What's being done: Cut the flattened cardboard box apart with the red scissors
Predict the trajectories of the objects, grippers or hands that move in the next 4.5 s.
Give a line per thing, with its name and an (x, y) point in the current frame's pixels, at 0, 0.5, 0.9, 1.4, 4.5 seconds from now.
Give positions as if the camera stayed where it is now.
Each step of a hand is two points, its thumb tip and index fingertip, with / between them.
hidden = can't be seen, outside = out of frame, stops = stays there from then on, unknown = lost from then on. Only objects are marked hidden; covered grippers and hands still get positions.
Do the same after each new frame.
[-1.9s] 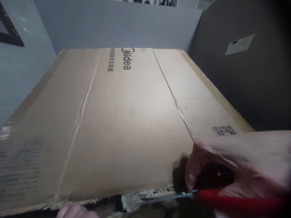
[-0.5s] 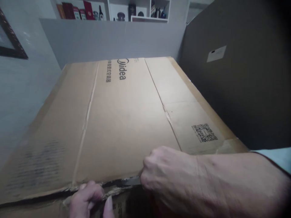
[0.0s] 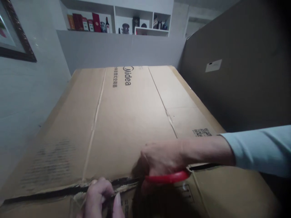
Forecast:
red-handled scissors: (157, 179) (159, 128) (127, 123) (130, 126) (209, 110)
flattened Midea cardboard box: hidden (134, 156) (138, 158) (140, 156) hidden
right hand: (142, 196)/(145, 187) (162, 134)/(166, 134) (131, 127)/(132, 126) (134, 130)/(134, 127) (204, 109)/(203, 111)

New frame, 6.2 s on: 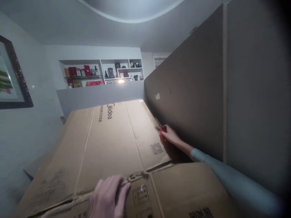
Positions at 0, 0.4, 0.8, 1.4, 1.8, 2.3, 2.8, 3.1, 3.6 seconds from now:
red-handled scissors: (161, 130) (157, 128) (163, 156) (147, 151) (163, 135) hidden hidden hidden hidden
flattened Midea cardboard box: (118, 167) (114, 168) (112, 175) (108, 170) (110, 170) (109, 177) (114, 191) (106, 200) (114, 199)
left hand: (128, 179)/(126, 186) (128, 176)/(126, 184) (129, 174)/(125, 183) (127, 172)/(125, 180) (127, 172)/(125, 182) (128, 173)/(125, 180) (109, 181)/(107, 181) outside unknown
right hand: (160, 129)/(161, 128) (156, 130)/(156, 126) (164, 162)/(163, 159) (149, 154)/(150, 150) (163, 140)/(166, 137) (163, 153)/(164, 149) (127, 186)/(134, 174) (107, 194)/(118, 181) (73, 206)/(85, 195)

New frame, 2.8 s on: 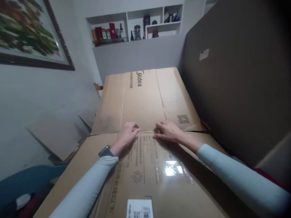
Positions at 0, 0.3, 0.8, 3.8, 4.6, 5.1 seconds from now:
flattened Midea cardboard box: (143, 136) (138, 138) (142, 141) (75, 179) (99, 184) (66, 186)
left hand: (141, 129)/(138, 129) (111, 137)/(108, 139) (50, 181)/(52, 180) unknown
right hand: (153, 136)/(158, 131) (138, 136)/(145, 132) (117, 136)/(123, 133) outside unknown

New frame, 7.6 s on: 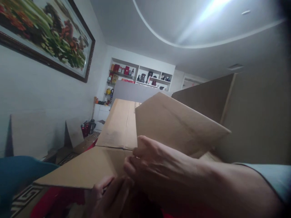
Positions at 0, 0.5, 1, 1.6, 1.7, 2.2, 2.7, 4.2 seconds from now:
flattened Midea cardboard box: (141, 142) (150, 142) (152, 143) (153, 141) (153, 140) (153, 139) (154, 132) (139, 131)
right hand: (148, 185)/(134, 177) (145, 176)/(134, 160) (142, 168)/(143, 170) (133, 158)/(136, 158) (129, 155)/(132, 156) (124, 141)/(125, 139) (133, 121)/(133, 123) (133, 105)/(136, 107)

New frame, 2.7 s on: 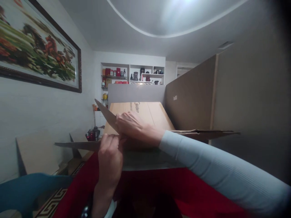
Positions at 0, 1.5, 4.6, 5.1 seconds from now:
flattened Midea cardboard box: (143, 130) (133, 131) hidden (152, 117)
left hand: (122, 137)/(124, 141) (121, 121)/(126, 117) unknown
right hand: (122, 124)/(123, 125) (123, 108)/(126, 108) (138, 98)/(142, 101) (189, 116)/(190, 114)

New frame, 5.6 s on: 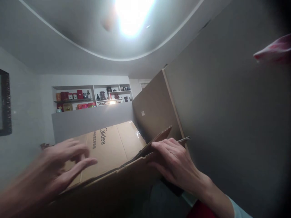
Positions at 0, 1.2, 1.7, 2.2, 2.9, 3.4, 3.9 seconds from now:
flattened Midea cardboard box: (111, 167) (117, 141) (133, 181) outside outside outside outside
right hand: (151, 160)/(150, 147) (149, 157)/(151, 167) (162, 212)/outside outside outside unknown

